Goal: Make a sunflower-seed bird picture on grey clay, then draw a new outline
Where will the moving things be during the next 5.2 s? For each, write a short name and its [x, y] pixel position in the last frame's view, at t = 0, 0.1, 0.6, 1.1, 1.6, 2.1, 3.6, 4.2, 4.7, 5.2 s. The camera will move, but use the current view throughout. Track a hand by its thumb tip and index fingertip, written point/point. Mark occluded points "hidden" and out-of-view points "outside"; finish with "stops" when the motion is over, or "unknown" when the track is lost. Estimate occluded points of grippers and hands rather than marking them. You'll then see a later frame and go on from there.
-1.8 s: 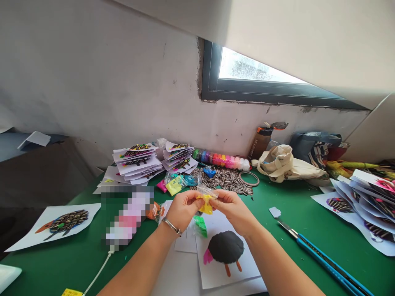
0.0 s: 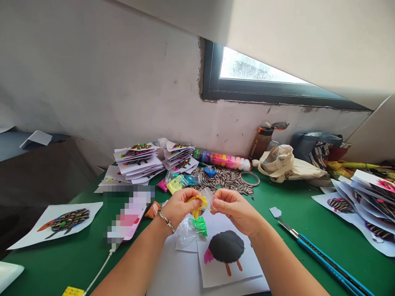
bag of yellow clay: [200, 204] [200, 203] [200, 204] [201, 203] [200, 197] [202, 197] [200, 195] stops
left hand: [207, 200]/[202, 201] [206, 200]/[201, 201] [208, 201]/[202, 203] [206, 197]/[201, 203] [201, 191]/[197, 193] [210, 200]/[207, 201] [202, 190]/[200, 195] [206, 193]/[205, 196] [205, 191]/[204, 195] [203, 191]/[201, 197]
right hand: [213, 202]/[216, 206] [214, 199]/[214, 205] [208, 205]/[214, 209] [213, 201]/[214, 210] [212, 199]/[216, 205] [207, 206]/[203, 206] [214, 196]/[213, 196] [207, 199]/[204, 190] [209, 198]/[208, 194] [210, 196]/[206, 190]

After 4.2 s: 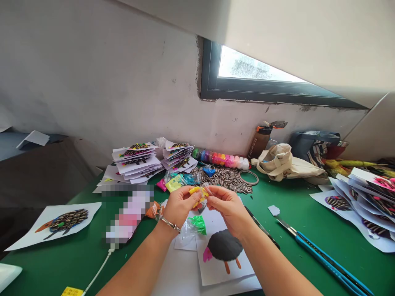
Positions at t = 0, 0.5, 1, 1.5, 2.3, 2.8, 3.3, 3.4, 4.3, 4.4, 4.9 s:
right hand: [206, 198]/[202, 190] [208, 197]/[206, 193] [208, 196]/[204, 189] [206, 204]/[203, 196] [203, 203]/[200, 197] [202, 207]/[203, 206] [203, 207]/[201, 204] [204, 207]/[203, 205] [203, 207]/[198, 202] [204, 207]/[201, 203] [206, 207]/[201, 198]

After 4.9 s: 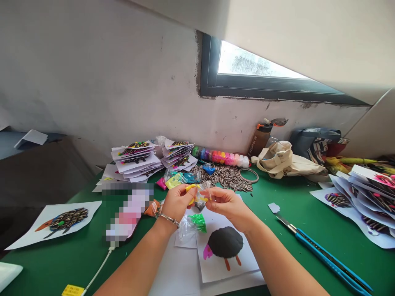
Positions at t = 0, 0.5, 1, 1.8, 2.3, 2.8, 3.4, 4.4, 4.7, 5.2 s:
bag of yellow clay: [196, 194] [197, 195] [196, 193] [196, 192] [196, 192] [190, 190] [188, 190] [189, 196] stops
small yellow clay piece: hidden [209, 199] [208, 198] hidden hidden [212, 189] [211, 192] [212, 192] hidden hidden
left hand: [200, 188]/[197, 195] [202, 190]/[199, 198] [201, 187]/[197, 193] [208, 196]/[199, 193] [208, 198]/[200, 193] [197, 184]/[191, 187] [194, 183]/[189, 187] [195, 186]/[189, 192] [197, 188]/[191, 194] [196, 190]/[190, 196]
right hand: [206, 205]/[201, 196] [207, 205]/[208, 202] [209, 201]/[207, 199] [204, 201]/[204, 205] [205, 200]/[204, 205] [216, 183]/[214, 189] [212, 193]/[213, 190] [218, 190]/[217, 191] [225, 198]/[231, 210] [222, 206]/[220, 205]

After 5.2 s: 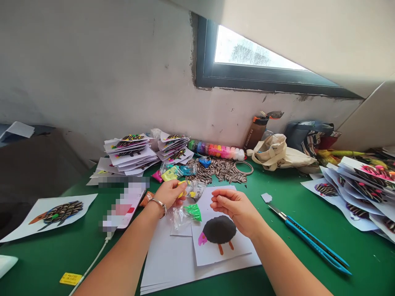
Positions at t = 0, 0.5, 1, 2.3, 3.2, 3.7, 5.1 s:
bag of yellow clay: [185, 190] [174, 178] stops
bag of green clay: [193, 212] [193, 212] [189, 204] hidden hidden hidden hidden
bag of grey clay: [196, 193] [196, 193] [192, 188] [194, 182] stops
left hand: [191, 183]/[185, 189] [180, 183]/[177, 173] [188, 202]/[190, 196] [199, 213]/[199, 202] [199, 211]/[199, 202] [200, 212]/[200, 202] [197, 204]/[199, 200]
right hand: [216, 196]/[214, 196] [216, 196]/[215, 197] [221, 193]/[217, 193] [214, 203]/[215, 202] [200, 230]/[204, 239] [208, 228]/[204, 238] [231, 209]/[221, 207]

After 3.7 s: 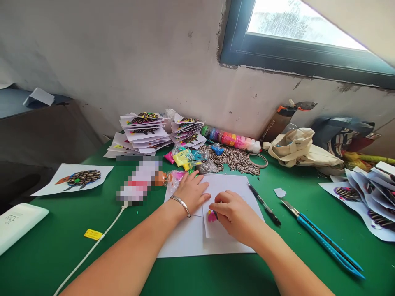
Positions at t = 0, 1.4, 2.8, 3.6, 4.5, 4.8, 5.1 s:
striped sunflower seed: hidden hidden hidden hidden [223, 193] [217, 200] hidden
left hand: [209, 195]/[209, 186] [207, 187]/[209, 184] [203, 189]/[211, 190] [201, 189]/[210, 188] [204, 190]/[211, 191] [208, 191]/[212, 192] [209, 192]/[212, 193]
right hand: [218, 210]/[212, 219] [242, 197]/[230, 193] [235, 182]/[228, 184] [232, 167]/[226, 167] [228, 195]/[222, 194] [221, 202]/[214, 203] [219, 203]/[212, 206]

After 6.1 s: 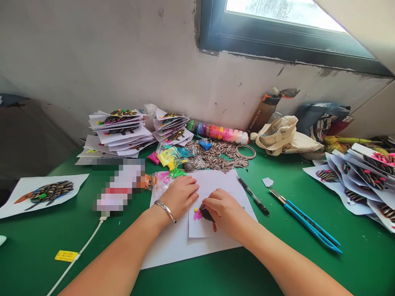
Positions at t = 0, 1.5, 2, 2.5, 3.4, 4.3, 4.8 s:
striped sunflower seed: hidden [205, 203] [203, 206] [202, 207] [219, 180] stops
left hand: [198, 193]/[200, 193] [201, 202]/[200, 191] [200, 200]/[200, 189] stops
right hand: [209, 207]/[206, 217] [214, 199]/[207, 201] [210, 203]/[205, 209] [209, 205]/[206, 212] [230, 175]/[224, 173] [227, 177]/[223, 177] [222, 170]/[218, 174]

